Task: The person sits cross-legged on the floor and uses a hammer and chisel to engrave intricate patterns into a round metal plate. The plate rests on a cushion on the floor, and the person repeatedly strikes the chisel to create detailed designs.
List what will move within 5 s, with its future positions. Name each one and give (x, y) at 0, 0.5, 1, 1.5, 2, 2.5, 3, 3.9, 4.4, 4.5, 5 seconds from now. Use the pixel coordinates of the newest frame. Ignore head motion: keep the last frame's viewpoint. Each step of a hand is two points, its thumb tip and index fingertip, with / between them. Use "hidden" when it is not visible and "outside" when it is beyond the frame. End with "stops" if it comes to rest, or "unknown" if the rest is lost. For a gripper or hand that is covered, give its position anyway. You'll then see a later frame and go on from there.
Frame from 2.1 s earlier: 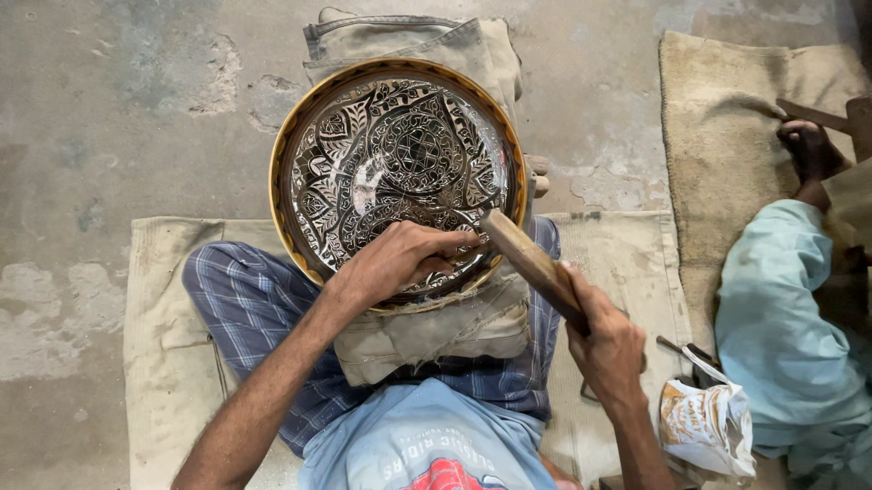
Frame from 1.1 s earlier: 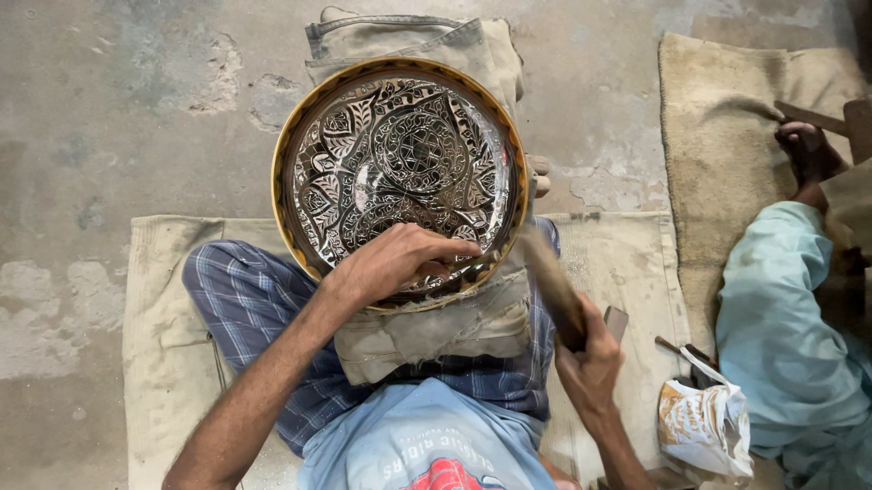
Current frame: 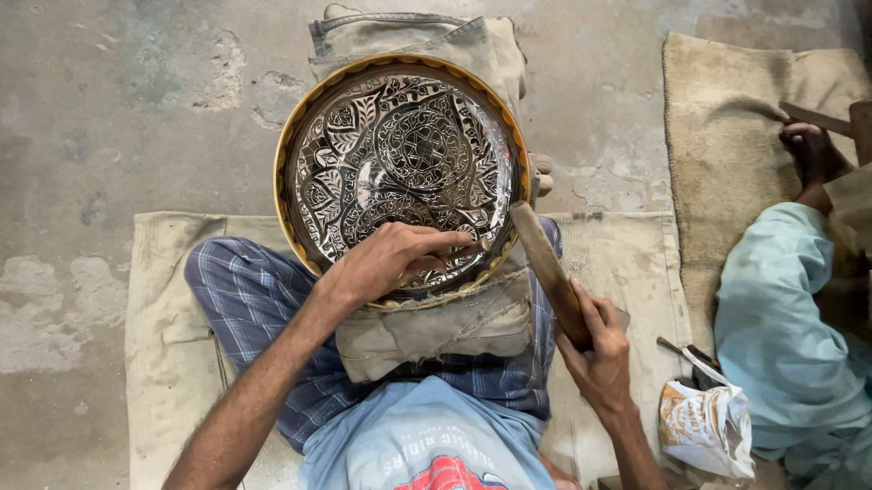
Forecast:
wooden stick mallet: (550, 275) (556, 271) (557, 224) (538, 208) (545, 209) (539, 218) (556, 257) (532, 261) (547, 252) (552, 261) (547, 216)
small metal chisel: (466, 249) (451, 241) (419, 234) (407, 231) (410, 232) (434, 231) (437, 231) (444, 252) (437, 248) (430, 246) (419, 229)
left hand: (446, 268)/(473, 235) (443, 261)/(465, 225) (428, 251)/(421, 220) (426, 253)/(404, 219) (425, 252)/(408, 219) (431, 260)/(434, 219) (429, 256)/(440, 215) (426, 275)/(455, 236) (425, 271)/(446, 230) (423, 269)/(440, 228) (417, 258)/(418, 215)
right hand: (556, 330)/(576, 283) (578, 299)/(574, 257) (567, 237)/(531, 200) (552, 216)/(509, 175) (561, 218)/(509, 179) (570, 250)/(565, 200) (566, 307)/(579, 245) (552, 317)/(561, 261) (558, 307)/(571, 243) (568, 292)/(559, 242) (560, 242)/(542, 192)

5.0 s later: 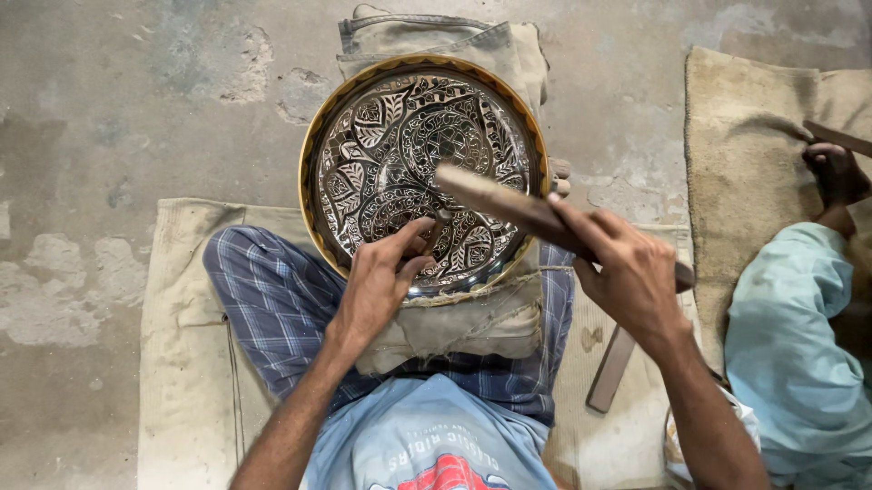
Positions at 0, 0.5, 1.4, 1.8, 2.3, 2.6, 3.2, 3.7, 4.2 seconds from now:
wooden stick mallet: (561, 226) (531, 191) (545, 293) (586, 304) (559, 309) (531, 322) (540, 320) (526, 235) (521, 198)
small metal chisel: (435, 233) (412, 229) (476, 268) (476, 274) (471, 280) (471, 283) (452, 251) (408, 233) (408, 234)
left hand: (432, 261)/(434, 219) (419, 256)/(410, 219) (448, 279)/(485, 259) (448, 285)/(487, 263) (446, 284)/(485, 264) (444, 287)/(480, 269) (434, 266)/(465, 240) (423, 258)/(407, 221) (420, 257)/(410, 224)
right hand: (574, 251)/(558, 201) (560, 218)/(519, 158) (560, 339)/(569, 305) (554, 337)/(571, 316) (549, 357)/(559, 325) (551, 366)/(557, 330) (550, 366)/(561, 329) (557, 286)/(559, 226) (550, 232)/(530, 173)

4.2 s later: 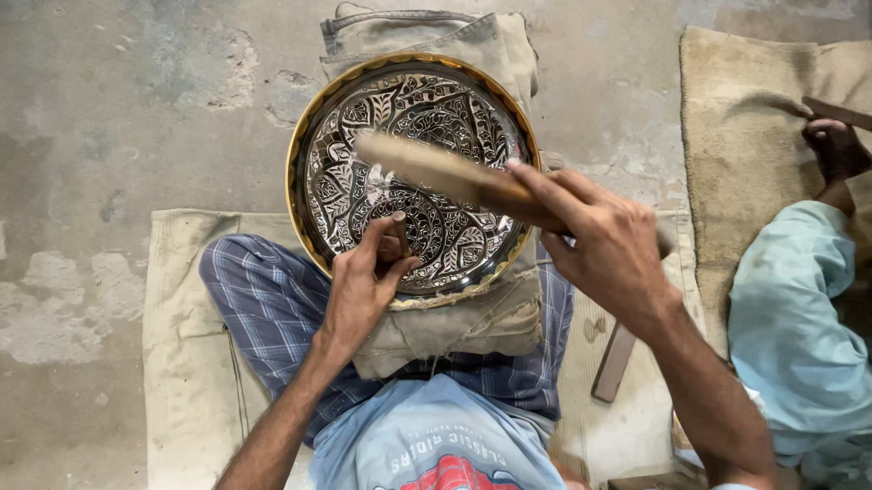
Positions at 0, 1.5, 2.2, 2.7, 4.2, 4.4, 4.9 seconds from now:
wooden stick mallet: (512, 193) (517, 180) (444, 348) (424, 366) (578, 276) stops
small metal chisel: (401, 234) (377, 220) (311, 194) (381, 201) (476, 248) (476, 248) (482, 252)
left hand: (414, 257)/(402, 225) (386, 249)/(377, 206) (334, 222)/(310, 182) (390, 235)/(385, 192) (464, 272)/(486, 233) stops
right hand: (544, 226)/(520, 167) (517, 239)/(537, 197) (477, 367)/(465, 336) (465, 382)/(457, 345) (600, 312)/(602, 254) (596, 315)/(598, 256) (594, 322)/(598, 265)

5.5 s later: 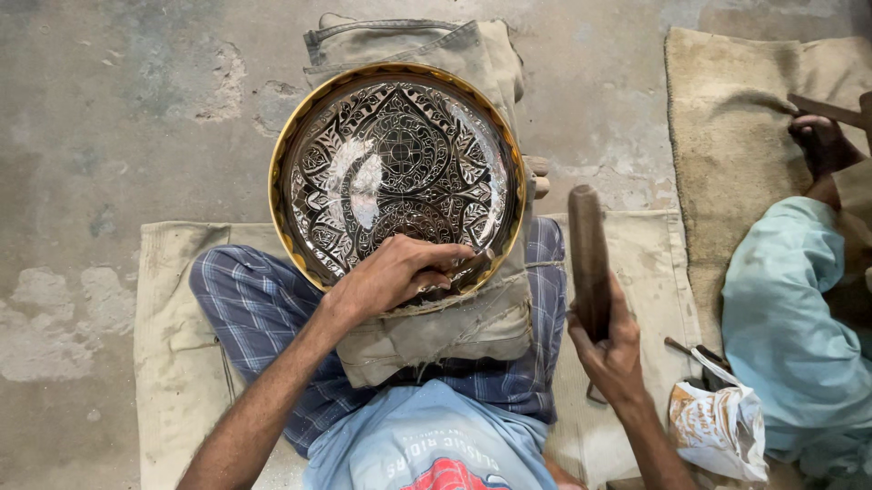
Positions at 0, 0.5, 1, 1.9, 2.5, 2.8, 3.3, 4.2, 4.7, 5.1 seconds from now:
wooden stick mallet: (590, 267) (581, 278) (540, 312) (576, 234) (548, 205) (543, 200) (523, 179) (566, 257) (591, 259) (560, 237)
small metal chisel: (470, 263) (468, 268) (466, 291) (445, 250) (413, 236) (405, 241) (402, 237) (430, 242) (452, 244) (455, 242)
left hand: (449, 284)/(477, 249) (444, 289)/(474, 254) (440, 295)/(475, 279) (432, 274)/(449, 233) (423, 266)/(412, 228) (421, 263)/(399, 226) (419, 264)/(396, 226) (426, 266)/(428, 225) (443, 274)/(453, 234) (446, 272)/(454, 231)
right hand: (577, 321)/(589, 267) (570, 326)/(578, 275) (567, 334)/(580, 305) (578, 298)/(586, 239) (562, 232)/(543, 181) (556, 216)/(508, 175) (546, 207)/(508, 152) (586, 285)/(580, 236) (545, 303)/(556, 287) (578, 281)/(591, 227)

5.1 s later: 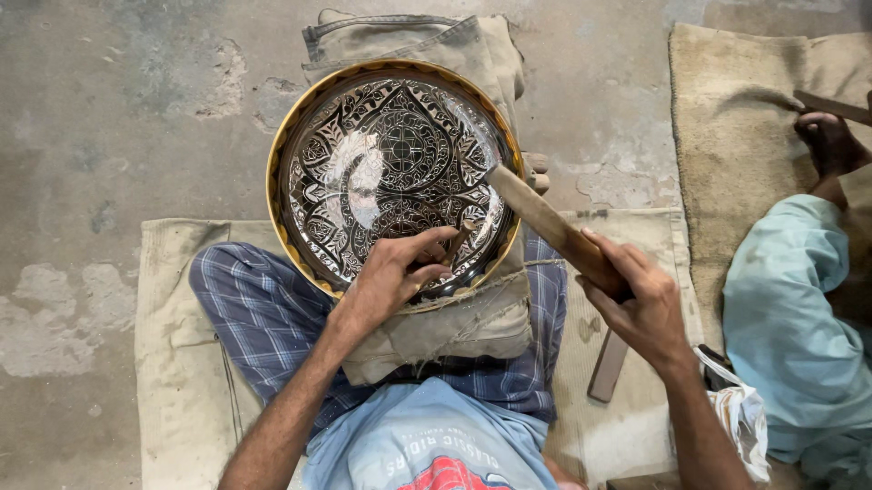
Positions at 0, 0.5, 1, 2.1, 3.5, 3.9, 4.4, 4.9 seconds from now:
wooden stick mallet: (564, 238) (572, 234) (586, 258) (577, 237) (573, 263) (583, 238) (574, 266) (584, 275)
right hand: (582, 283)/(596, 229) (595, 273)/(589, 214) (602, 291)/(585, 229) (589, 288)/(593, 232) (593, 303)/(584, 243) (588, 301)/(589, 245) (587, 307)/(582, 248) (595, 300)/(589, 245)

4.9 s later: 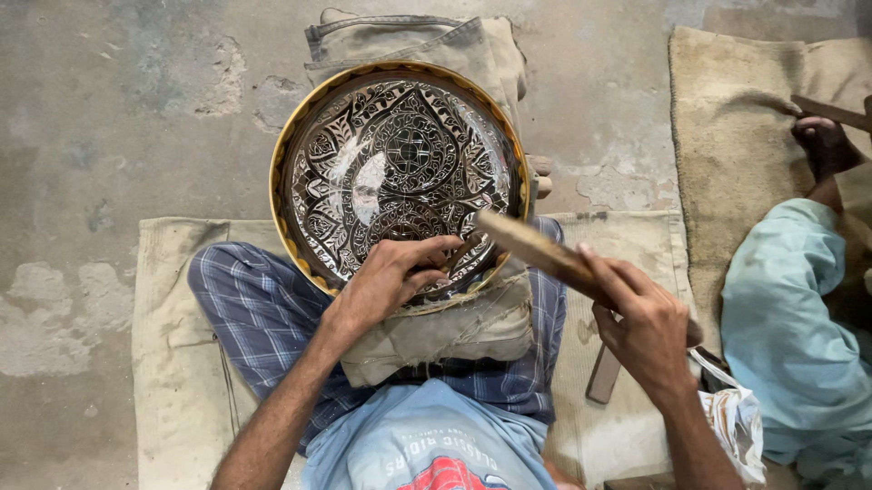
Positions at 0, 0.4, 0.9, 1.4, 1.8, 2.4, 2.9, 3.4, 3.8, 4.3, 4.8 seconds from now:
wooden stick mallet: (583, 275) (576, 281) (579, 273) (576, 265) (581, 283) (569, 253) (568, 260) (592, 237) (580, 259) (576, 251) (565, 250)
right hand: (594, 300)/(589, 245) (590, 308)/(586, 254) (596, 312)/(595, 252) (590, 304)/(597, 251) (596, 316)/(582, 261) (594, 306)/(596, 242) (586, 305)/(594, 251) (592, 292)/(605, 236) (597, 289)/(590, 235) (595, 279)/(581, 220) (580, 295)/(589, 241)

